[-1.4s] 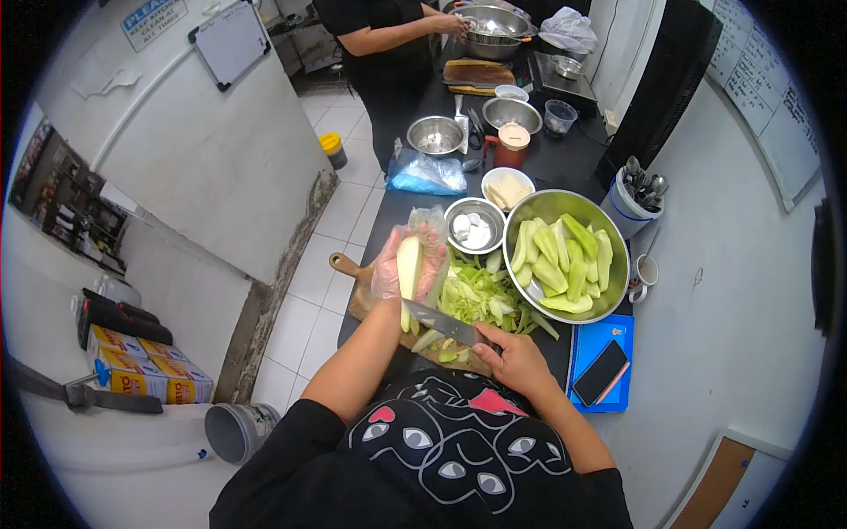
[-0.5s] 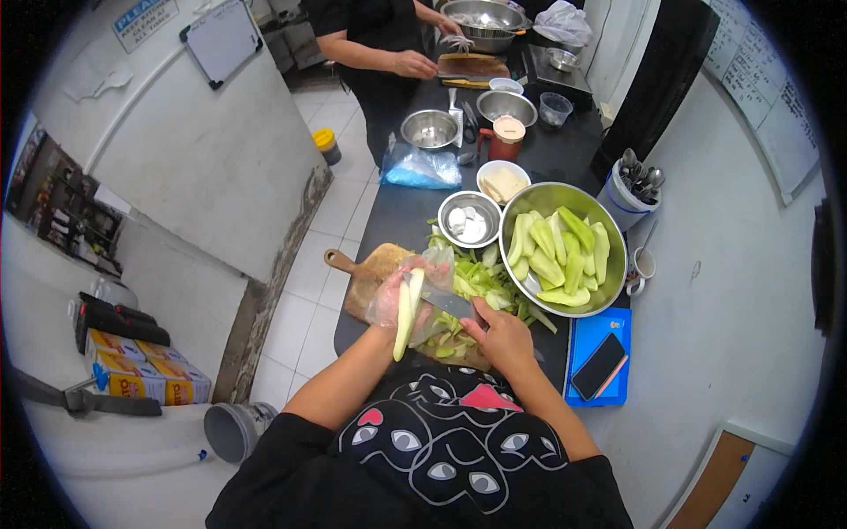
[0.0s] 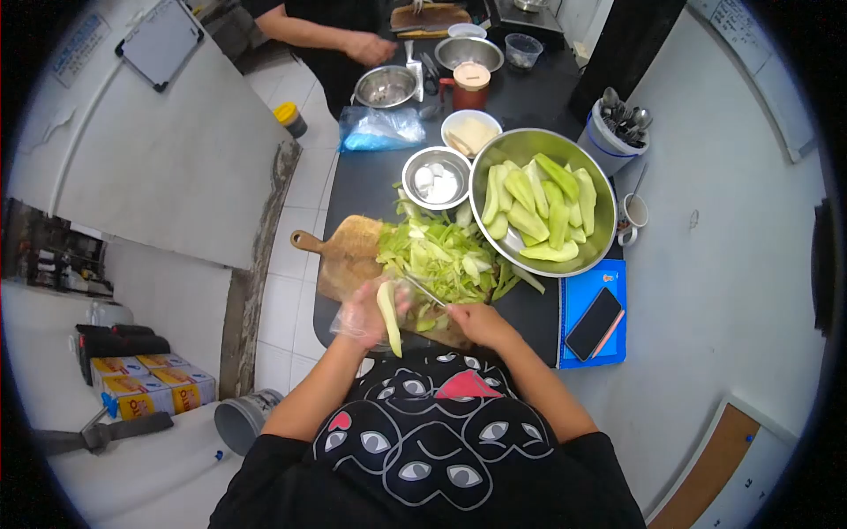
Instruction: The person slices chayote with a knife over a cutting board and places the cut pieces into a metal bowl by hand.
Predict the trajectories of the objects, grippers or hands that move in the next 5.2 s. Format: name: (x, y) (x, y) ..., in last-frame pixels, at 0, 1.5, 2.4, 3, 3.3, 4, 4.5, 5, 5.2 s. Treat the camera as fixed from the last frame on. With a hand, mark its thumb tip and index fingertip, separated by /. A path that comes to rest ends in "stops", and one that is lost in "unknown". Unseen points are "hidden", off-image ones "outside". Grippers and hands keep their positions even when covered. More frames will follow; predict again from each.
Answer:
kitchen knife: (431, 296) (466, 295) (478, 295) (467, 258) (413, 305) (396, 313) (390, 279) (422, 260) (440, 269)
pale chayote wedge: (389, 315) (535, 186) stops
light green chayote wedge: hidden (569, 206) (564, 179) (422, 251) (420, 269) (408, 282) (399, 281) (392, 280) (367, 284)
left hand: (368, 279)/(388, 275) (521, 219)/(524, 213) (565, 204)/(563, 181) (422, 271)/(431, 234) (392, 296)/(403, 271) (384, 299)/(396, 279) (384, 297)/(388, 283) (387, 289)/(386, 270) (351, 267)/(374, 268)
right hand: (443, 307)/(448, 307) (492, 304)/(486, 312) (499, 302)/(492, 304) (486, 301)/(495, 251) (432, 342)/(449, 254) (410, 347)/(428, 263) (405, 303)/(420, 257) (432, 279)/(436, 280) (452, 301)/(461, 265)

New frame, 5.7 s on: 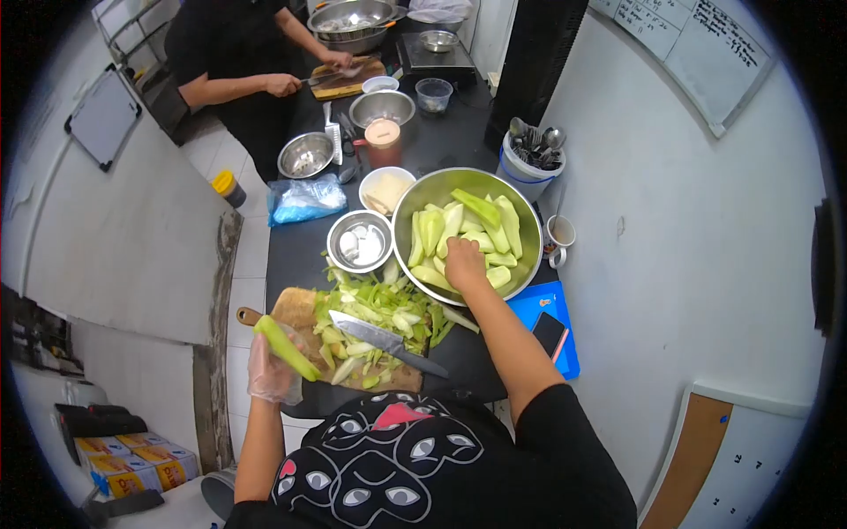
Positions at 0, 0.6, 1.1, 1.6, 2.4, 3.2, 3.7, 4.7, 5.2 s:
kitchen knife: (386, 341) (386, 341) (386, 341) (383, 339) (357, 327) (308, 357) (316, 340) (320, 346) (332, 319)
light green chayote wedge: (287, 348) (276, 334) (263, 349) (264, 350) (279, 346) (275, 332) (300, 366) (283, 325) (314, 357)
left hand: (258, 334)/(273, 326) (234, 335)/(261, 309) (233, 346)/(246, 320) (237, 348)/(254, 322) (243, 335)/(269, 309) (261, 329)/(271, 305) (273, 349)/(289, 315) (252, 321)/(271, 302) (277, 352)/(299, 344)
right hand: (449, 258)/(449, 248) (441, 251)/(439, 245) (444, 250)/(435, 251) (410, 359)/(414, 335) (394, 374)/(379, 340) (354, 394)/(335, 362) (354, 380)/(341, 346) (347, 383)/(350, 333) (358, 364)/(363, 325)

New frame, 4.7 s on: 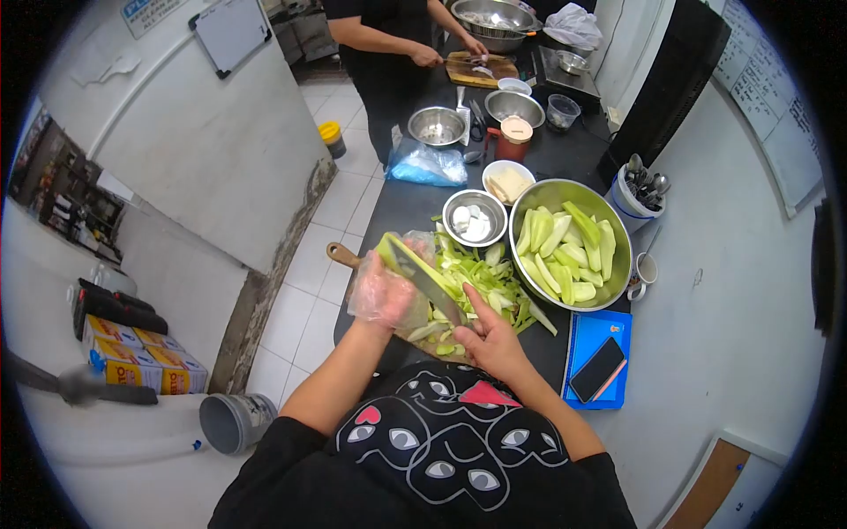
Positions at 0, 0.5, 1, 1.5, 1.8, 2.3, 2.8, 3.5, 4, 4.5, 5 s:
kitchen knife: (434, 291) (456, 269) (415, 303) (435, 292) (444, 286) (444, 270) (465, 269) (465, 270) (489, 303) (494, 302) (494, 311)
light green chayote wedge: (401, 262) (441, 295) (432, 310) (425, 322) (430, 320) (438, 322) (423, 307) (434, 318) (559, 226) (558, 222) (567, 208)
left hand: (369, 248)/(397, 236) (404, 279)/(427, 279) (429, 320)/(447, 288) (437, 319)/(450, 291) (436, 313)/(443, 308) (438, 308)/(449, 286) (410, 298)/(440, 301) (426, 305)/(446, 320) (543, 236)/(541, 237) (553, 212)/(553, 222) (570, 271)/(582, 264)
right hand: (454, 333)/(467, 288) (470, 317)/(482, 284) (441, 334)/(448, 290) (447, 330)/(467, 271) (455, 324)/(480, 263) (455, 313)/(478, 267) (475, 306)/(478, 283) (475, 305)/(475, 283) (499, 324)/(499, 318) stops

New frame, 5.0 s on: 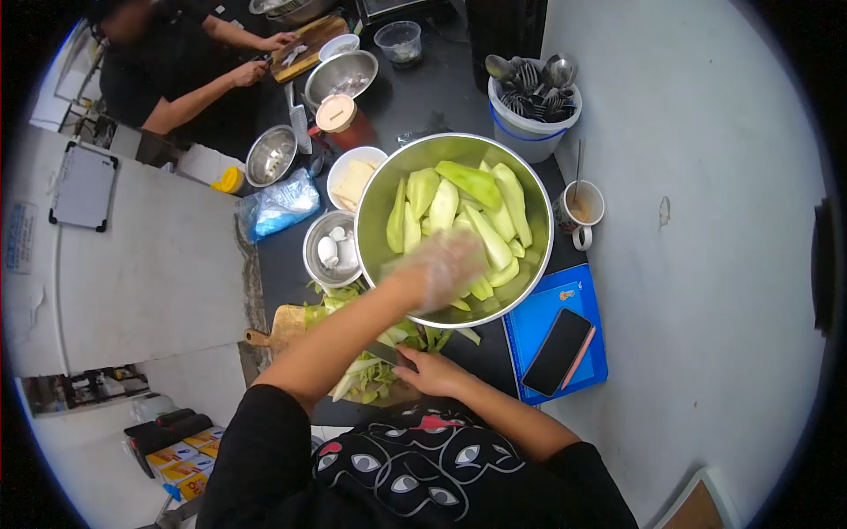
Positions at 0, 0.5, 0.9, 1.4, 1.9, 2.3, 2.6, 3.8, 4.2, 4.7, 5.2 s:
kitchen knife: (388, 353) (390, 353) (392, 358) (391, 352) (407, 333) (404, 338) (405, 335) (425, 329) stops
darker green chayote slice: (470, 184) (470, 184) (470, 184) (470, 184) (470, 184) (470, 184) (475, 194) (447, 255) (476, 266) stops
left hand: (457, 274)/(474, 253) (435, 241)/(437, 223) (450, 283)/(459, 264) (431, 210)/(421, 196) (435, 209)/(414, 178) (442, 216)/(443, 210) (452, 200)/(461, 171) (450, 214)/(457, 211) (437, 197)/(444, 187) (416, 177)/(416, 160) (254, 283)/(258, 264)
right hand: (395, 371)/(399, 348) (401, 374)/(404, 349) (396, 374)/(397, 347) (402, 372)/(405, 348) (422, 354)/(421, 331) (422, 358)/(424, 332) (425, 356)/(425, 332) (437, 344)/(438, 318) (437, 346)/(438, 320) (436, 351)/(437, 327) (444, 365)/(447, 325)

